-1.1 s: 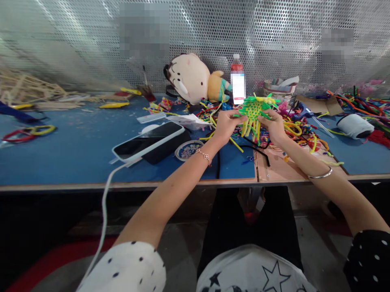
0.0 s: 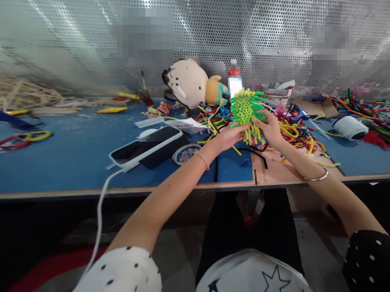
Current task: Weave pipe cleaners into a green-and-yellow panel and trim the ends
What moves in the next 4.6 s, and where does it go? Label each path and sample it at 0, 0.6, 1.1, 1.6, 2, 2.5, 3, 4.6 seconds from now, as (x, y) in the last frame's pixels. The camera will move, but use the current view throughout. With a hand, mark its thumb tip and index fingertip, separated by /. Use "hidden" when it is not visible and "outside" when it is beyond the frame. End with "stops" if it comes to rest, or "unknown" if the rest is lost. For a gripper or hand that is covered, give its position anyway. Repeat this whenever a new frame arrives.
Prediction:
green-and-yellow woven pipe cleaner panel: (245, 109) (253, 107) (254, 105) (253, 105) (256, 104) (249, 105) (248, 107) (246, 111)
left hand: (252, 124)/(253, 125) (254, 130)/(251, 124) (250, 123)/(247, 125) (246, 124)/(246, 125) (248, 121)/(251, 125) (249, 126)/(248, 128) (253, 130)/(250, 130) (246, 120)/(241, 123)
right hand: (249, 117)/(253, 115) (258, 114)/(263, 115) (257, 113)/(264, 115) (254, 117)/(263, 117) (256, 114)/(265, 116) (249, 128)/(251, 111) (252, 129)/(249, 117) (247, 127)/(244, 130)

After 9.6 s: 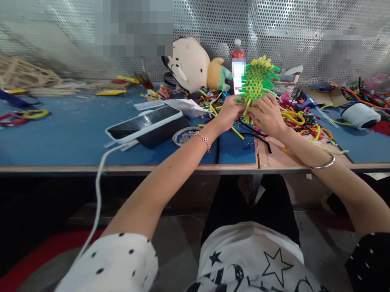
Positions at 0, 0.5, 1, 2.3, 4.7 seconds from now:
green-and-yellow woven pipe cleaner panel: (256, 82) (255, 81) (254, 82) (247, 80) (254, 91)
left hand: (253, 105)/(248, 103) (249, 105)/(244, 102) (250, 103)/(246, 101) (245, 101)/(241, 96) (250, 114)/(250, 101)
right hand: (249, 110)/(243, 109) (249, 109)/(243, 111) (249, 112)/(242, 113) (251, 115)/(245, 117) (251, 112)/(257, 116)

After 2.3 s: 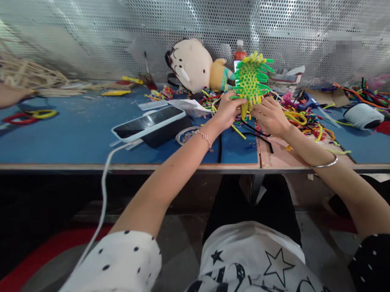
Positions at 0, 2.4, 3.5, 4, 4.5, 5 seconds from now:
green-and-yellow woven pipe cleaner panel: (250, 80) (256, 92) (257, 93) (267, 86) (270, 92) (265, 98)
left hand: (247, 101)/(243, 96) (252, 114)/(253, 101) (250, 112)/(250, 104) (258, 109)/(255, 105) (259, 102)/(258, 108) (257, 114)/(258, 119)
right hand: (253, 115)/(247, 117) (253, 112)/(259, 116) (254, 104)/(259, 113) (263, 96)/(269, 110) (265, 101)/(270, 114) (261, 102)/(265, 114)

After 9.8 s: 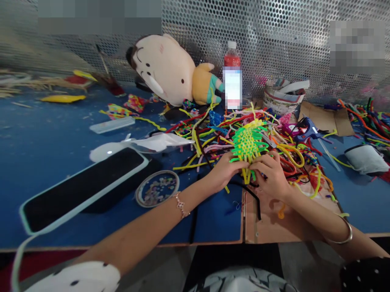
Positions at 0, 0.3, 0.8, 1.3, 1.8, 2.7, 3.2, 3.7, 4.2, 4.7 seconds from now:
green-and-yellow woven pipe cleaner panel: (247, 144) (247, 140) (248, 141) (251, 141) (253, 143) (246, 134) (247, 137) (245, 141) (245, 141) (242, 145)
left hand: (256, 166)/(251, 159) (251, 165)/(246, 161) (250, 166)/(246, 165) (251, 167)/(249, 164) (255, 169)/(251, 168) (247, 161)/(247, 161) (245, 161)/(244, 160) (244, 165)/(244, 165) (247, 163)/(246, 164) (253, 159)/(252, 155)
right hand: (256, 166)/(248, 172) (253, 169)/(246, 175) (250, 168)/(248, 169) (254, 164)/(247, 162) (255, 164)/(248, 162) (253, 167)/(258, 156) (261, 158)/(259, 159) (254, 161)/(257, 160) (256, 161)/(259, 159) (251, 164)/(261, 159)

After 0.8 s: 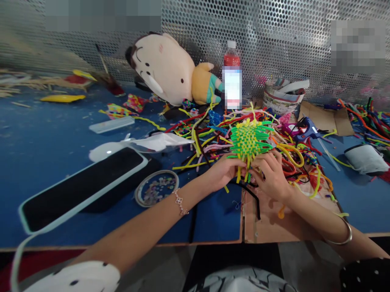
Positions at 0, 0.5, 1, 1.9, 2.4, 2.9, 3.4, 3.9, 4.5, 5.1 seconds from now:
left hand: (249, 166)/(245, 165) (251, 167)/(248, 164) (254, 169)/(250, 168) (247, 160)/(247, 160) (245, 161)/(243, 160) (243, 165)/(243, 165) (246, 162)/(246, 164) (252, 159)/(252, 155) (251, 160)/(252, 157) (251, 159)/(254, 157)
right hand: (250, 167)/(247, 169) (253, 164)/(246, 162) (255, 164)/(248, 161) (252, 166)/(258, 156) (261, 158)/(259, 159) (253, 161)/(257, 160) (255, 161)/(259, 159) (251, 164)/(260, 159) (253, 164)/(262, 155) (250, 167)/(257, 152)

